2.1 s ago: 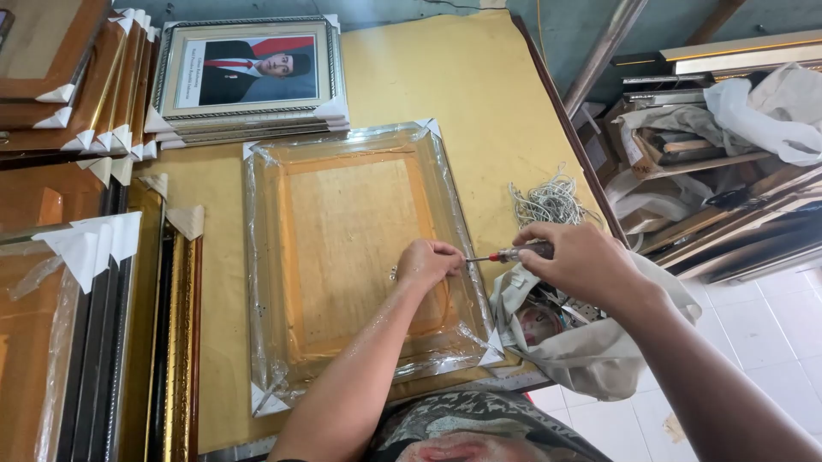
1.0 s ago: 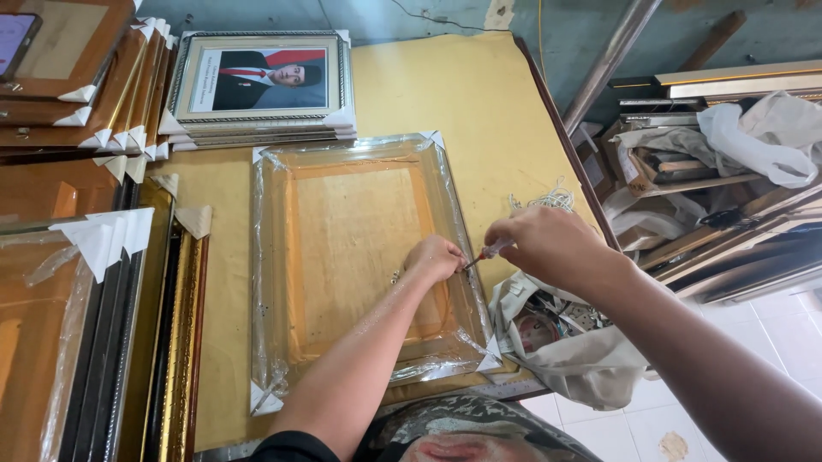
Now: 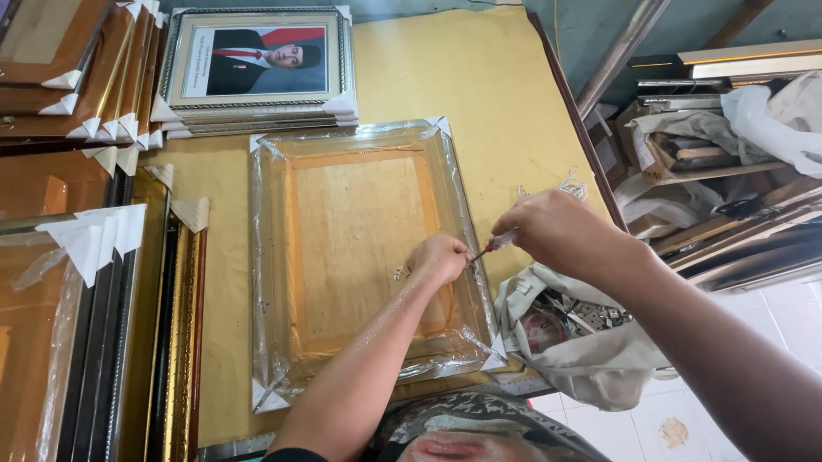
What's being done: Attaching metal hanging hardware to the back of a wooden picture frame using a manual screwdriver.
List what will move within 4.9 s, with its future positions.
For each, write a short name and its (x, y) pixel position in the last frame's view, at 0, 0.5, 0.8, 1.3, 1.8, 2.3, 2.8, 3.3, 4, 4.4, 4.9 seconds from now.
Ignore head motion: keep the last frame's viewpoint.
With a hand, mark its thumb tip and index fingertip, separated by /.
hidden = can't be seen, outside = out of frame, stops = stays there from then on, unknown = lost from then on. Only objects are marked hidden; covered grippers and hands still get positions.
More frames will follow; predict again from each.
right hand: (516, 237)/(495, 233) (520, 243)/(498, 242) (519, 243)/(498, 239) (520, 246)/(496, 246) (519, 246)/(494, 249) (514, 245)/(492, 250) (514, 241)/(492, 248) (508, 240)/(491, 242) (517, 263)/(497, 244) (490, 248)/(514, 254) (494, 254)/(494, 259)

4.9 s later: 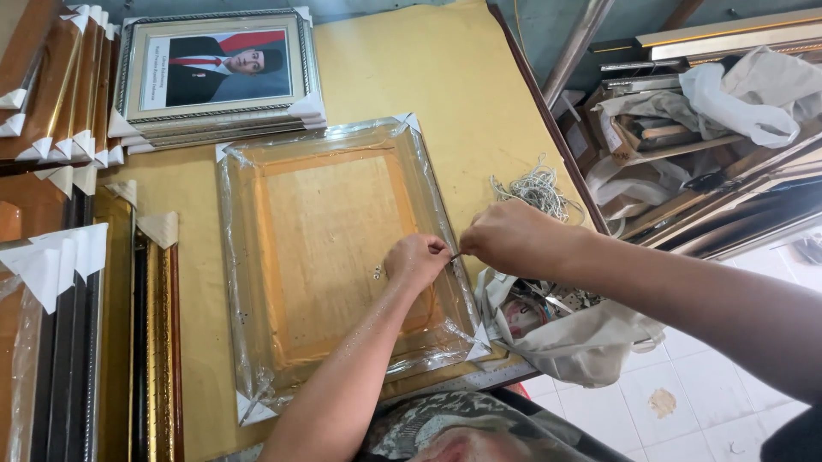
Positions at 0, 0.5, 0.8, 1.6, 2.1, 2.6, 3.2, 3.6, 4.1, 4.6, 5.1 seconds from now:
right hand: (471, 248)/(472, 252) (505, 244)/(468, 237) (475, 237)/(480, 237) (469, 230)/(498, 228) (463, 248)/(472, 247) (505, 239)/(487, 248) (494, 239)/(481, 240) (473, 235)/(497, 242) (474, 238)/(477, 247) (508, 230)/(478, 242) (467, 234)/(501, 235)

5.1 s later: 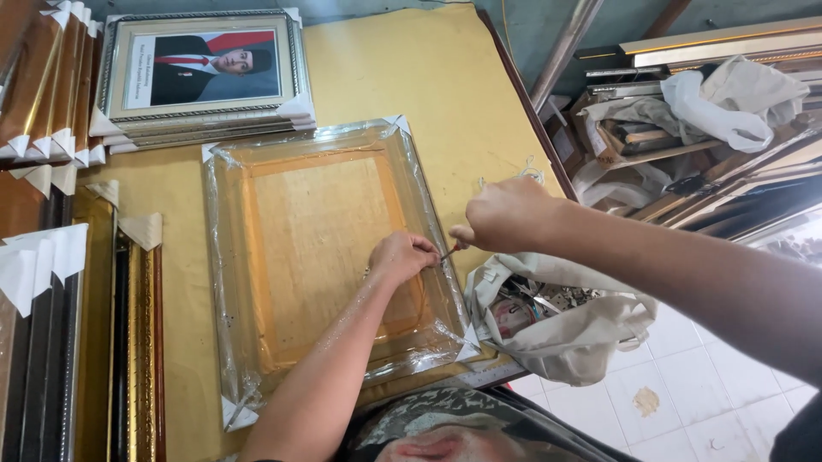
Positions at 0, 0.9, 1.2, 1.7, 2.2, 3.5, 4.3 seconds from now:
right hand: (457, 232)/(490, 233) (495, 225)/(465, 232) (457, 239)/(464, 251) (497, 236)/(472, 244) (453, 238)/(491, 237) (456, 237)/(476, 251) (460, 223)/(480, 236)

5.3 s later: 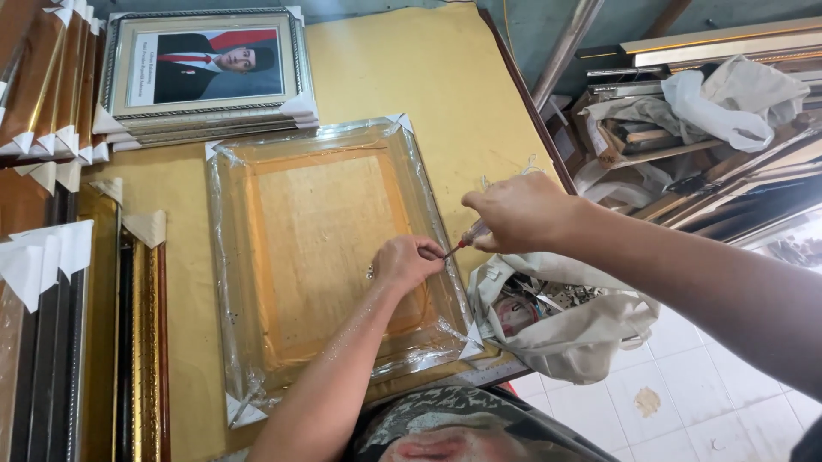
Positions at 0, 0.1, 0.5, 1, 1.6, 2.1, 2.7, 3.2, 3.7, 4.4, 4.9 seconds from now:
right hand: (479, 239)/(481, 218) (502, 235)/(472, 236) (479, 218)/(484, 233) (485, 233)/(468, 243) (485, 221)/(459, 233) (460, 218)/(479, 224) (456, 230)/(476, 239) (478, 224)/(464, 246) (473, 226)/(501, 237) (458, 234)/(478, 247) (478, 230)/(469, 244)

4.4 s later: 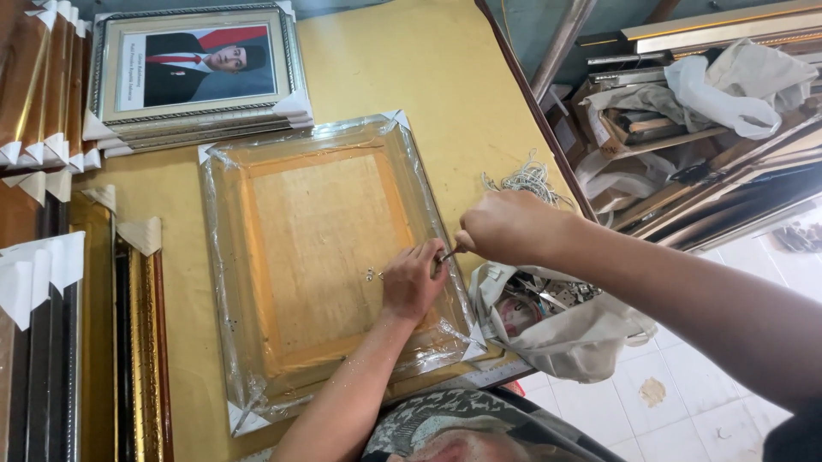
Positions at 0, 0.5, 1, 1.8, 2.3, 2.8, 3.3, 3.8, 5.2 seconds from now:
right hand: (457, 236)/(478, 247) (478, 231)/(469, 246) (494, 239)/(470, 212) (499, 242)/(459, 224) (453, 238)/(479, 234) (461, 242)/(472, 249) (480, 225)/(450, 231) (466, 225)/(479, 242) (458, 247)/(475, 249)

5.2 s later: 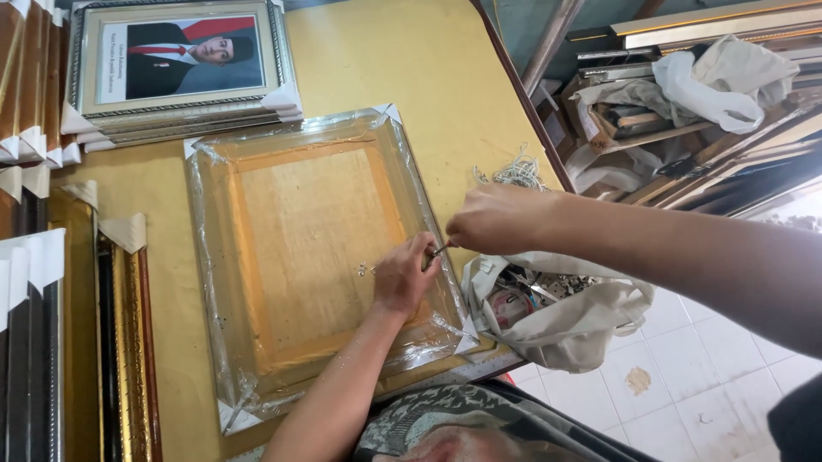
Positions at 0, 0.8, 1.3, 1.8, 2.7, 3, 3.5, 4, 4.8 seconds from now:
right hand: (452, 240)/(469, 242) (451, 231)/(469, 235) (475, 235)/(464, 249) (484, 244)/(458, 216) (465, 225)/(461, 239) (450, 223)/(479, 225) (465, 238)/(466, 237) (467, 217)/(455, 235) (463, 215)/(459, 236)

